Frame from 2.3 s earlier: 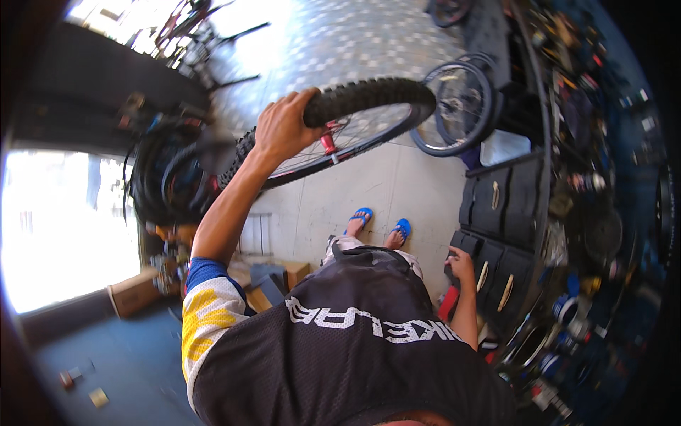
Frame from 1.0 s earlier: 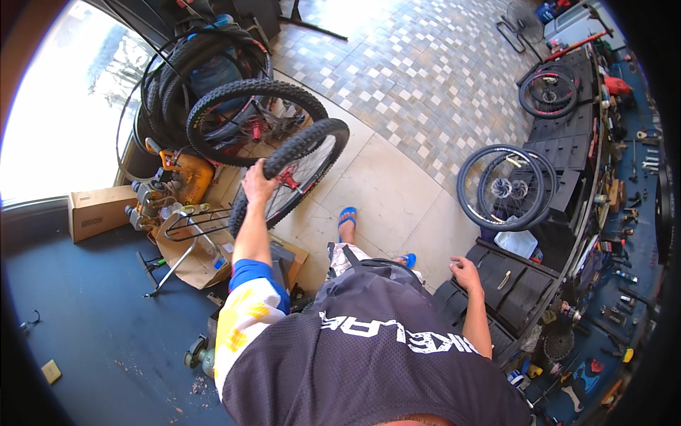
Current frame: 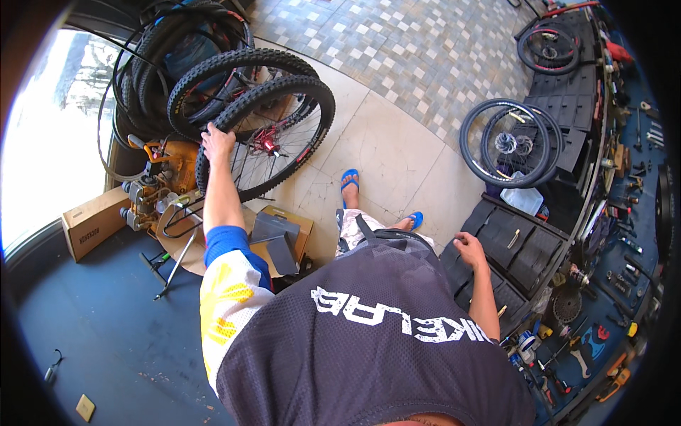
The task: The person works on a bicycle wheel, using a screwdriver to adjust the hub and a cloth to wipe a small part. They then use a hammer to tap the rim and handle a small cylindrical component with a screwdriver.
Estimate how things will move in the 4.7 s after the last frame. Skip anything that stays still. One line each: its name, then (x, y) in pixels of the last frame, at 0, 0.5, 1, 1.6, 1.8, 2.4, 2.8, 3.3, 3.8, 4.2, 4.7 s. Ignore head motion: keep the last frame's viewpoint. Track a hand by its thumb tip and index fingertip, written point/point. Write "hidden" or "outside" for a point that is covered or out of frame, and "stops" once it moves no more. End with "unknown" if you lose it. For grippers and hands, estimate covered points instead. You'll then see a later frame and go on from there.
knobby-tire bicycle wheel with red hub: (266, 141) (288, 150) hidden hidden hidden hidden hidden hidden hidden hidden hidden
clear plastic bag: hidden hidden (541, 299) (541, 299) (541, 299) (541, 305) (569, 301) stops
black cylindrical hub part: hidden hidden hidden (515, 336) (515, 336) (508, 334) (505, 332) (506, 333) (509, 335) (545, 331) (544, 322)
round metal freehub body: hidden hidden hidden hidden hidden hidden hidden hidden (570, 280) (565, 288) (558, 298)
left hand: (229, 135)/(209, 123) (412, 212)/(410, 199) (509, 253)/(511, 246) (514, 290)/(514, 287) (525, 294)/(525, 292) (544, 300)/(547, 298) (571, 292)/(571, 289) (579, 290)/(576, 285) (564, 288)/(571, 279) (550, 320)/(542, 319) (564, 295)/(558, 297)
right hand: (455, 240)/(457, 233) (462, 247)/(461, 248) (479, 298)/(473, 298) (496, 321)/(499, 321) (509, 334)/(510, 338) (508, 333)/(511, 338) (505, 329)/(507, 331) (506, 329)/(507, 332) (509, 331)/(512, 334) (545, 328)/(549, 332) (546, 317)/(550, 321)

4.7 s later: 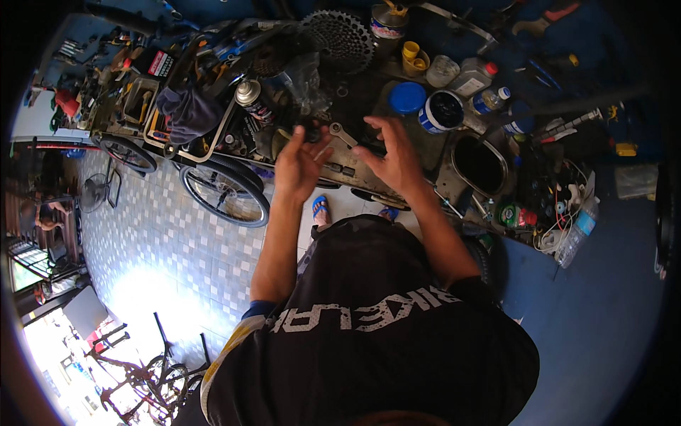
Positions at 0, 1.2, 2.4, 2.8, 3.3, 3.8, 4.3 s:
black cylindrical hub part: (372, 142) (333, 152) (328, 153) hidden hidden hidden hidden
round metal freehub body: (312, 134) (292, 134) (294, 136) (327, 150) stops
left hand: (296, 129)/(314, 125) (282, 134)/(297, 124) (316, 151)/(296, 112) (342, 171)/(300, 112) (348, 168)/(325, 124) (347, 165)/(329, 129) (345, 164)/(330, 130)
right hand: (357, 149)/(365, 124) (319, 157)/(330, 143) (328, 163)/(322, 156) (335, 163)/(326, 145) (338, 165)/(331, 142) (336, 166)/(331, 139) (337, 165)/(331, 145)

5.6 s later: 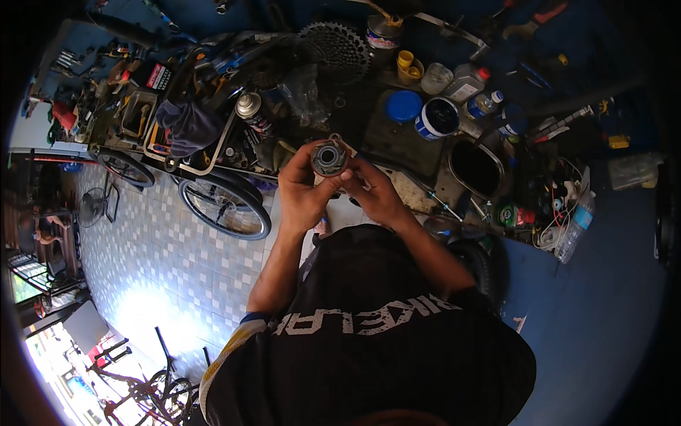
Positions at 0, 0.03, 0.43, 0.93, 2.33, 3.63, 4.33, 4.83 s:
round metal freehub body: (329, 159) (328, 159) (331, 155) (322, 152) (344, 171) (346, 161) (353, 140) (357, 138)
left hand: (347, 172)/(334, 143) (347, 172)/(334, 142) (347, 169)/(336, 139) (335, 165)/(328, 138) (350, 183)/(348, 170) (360, 168)/(351, 150) (371, 146)/(359, 128) (368, 147)/(361, 125)
right hand: (341, 180)/(337, 170) (341, 180)/(337, 170) (341, 179)/(338, 167) (342, 180)/(340, 166) (391, 180)/(395, 173) (484, 135)/(484, 124) (513, 156)/(518, 155) (413, 184)/(409, 165)

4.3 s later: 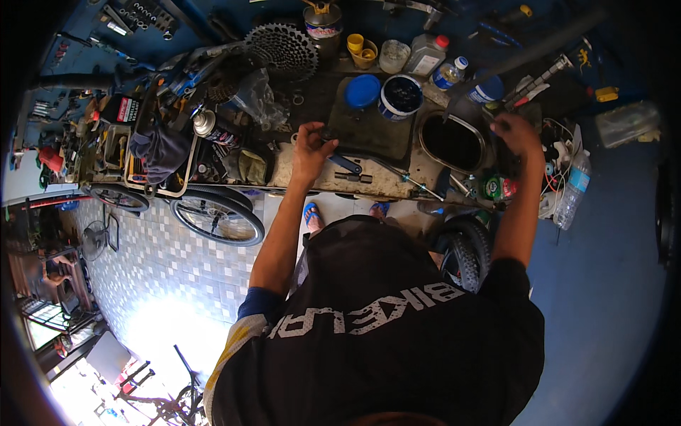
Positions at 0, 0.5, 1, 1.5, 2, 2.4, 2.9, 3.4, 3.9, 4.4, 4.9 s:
small thin screwdriver: hidden (368, 156) (354, 158) (354, 158) (352, 164) stops
right hand: (493, 128)/(498, 125) (383, 175)/(377, 155) (361, 167)/(353, 152) (361, 167)/(352, 154) (357, 172)/(349, 156) stops

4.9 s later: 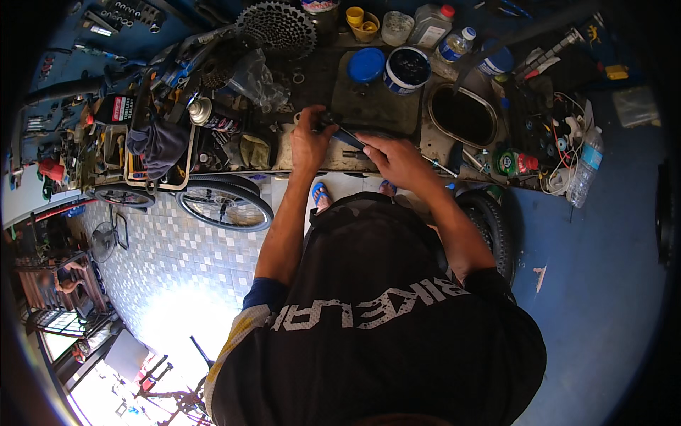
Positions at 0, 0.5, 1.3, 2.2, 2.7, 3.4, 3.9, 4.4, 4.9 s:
small thin screwdriver: (362, 142) (362, 141) (357, 139) (372, 134) (361, 133) (360, 132) (360, 133) (363, 130) (367, 128)
left hand: (337, 127)/(322, 108) (337, 128)/(323, 108) (339, 127)/(322, 109) (337, 125)/(326, 107) (336, 127)/(326, 106) (335, 127)/(327, 107) (337, 125)/(333, 109) stops
right hand: (366, 150)/(358, 135) (368, 150)/(359, 135) (362, 151)/(354, 133) (377, 143)/(371, 126) (368, 139)/(365, 130) (366, 138)/(363, 129) (366, 138)/(360, 128) (373, 135)/(366, 124) (375, 133)/(368, 123)

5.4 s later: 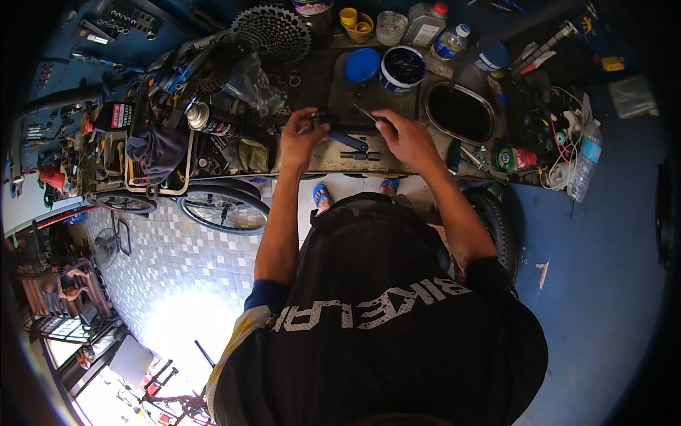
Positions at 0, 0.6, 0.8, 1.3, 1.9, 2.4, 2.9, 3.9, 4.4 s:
small thin screwdriver: (371, 116) (358, 122) (357, 124) (354, 125) (354, 124) (358, 116) (355, 120) (352, 121) (361, 110)
left hand: (327, 127)/(315, 108) (324, 121)/(314, 99) (323, 120)/(317, 100) (325, 123)/(318, 102) (329, 122)/(319, 104) (326, 118)/(319, 103) (323, 118)/(318, 99) (331, 122)/(323, 100) (321, 115)/(317, 103)
right hand: (379, 124)/(376, 115) (367, 129)/(361, 117) (367, 131)/(361, 121) (364, 130)/(358, 122) (360, 129)/(354, 118) (361, 118)/(358, 110) (362, 126)/(358, 116) (359, 125)/(353, 115) (364, 116)/(362, 106)

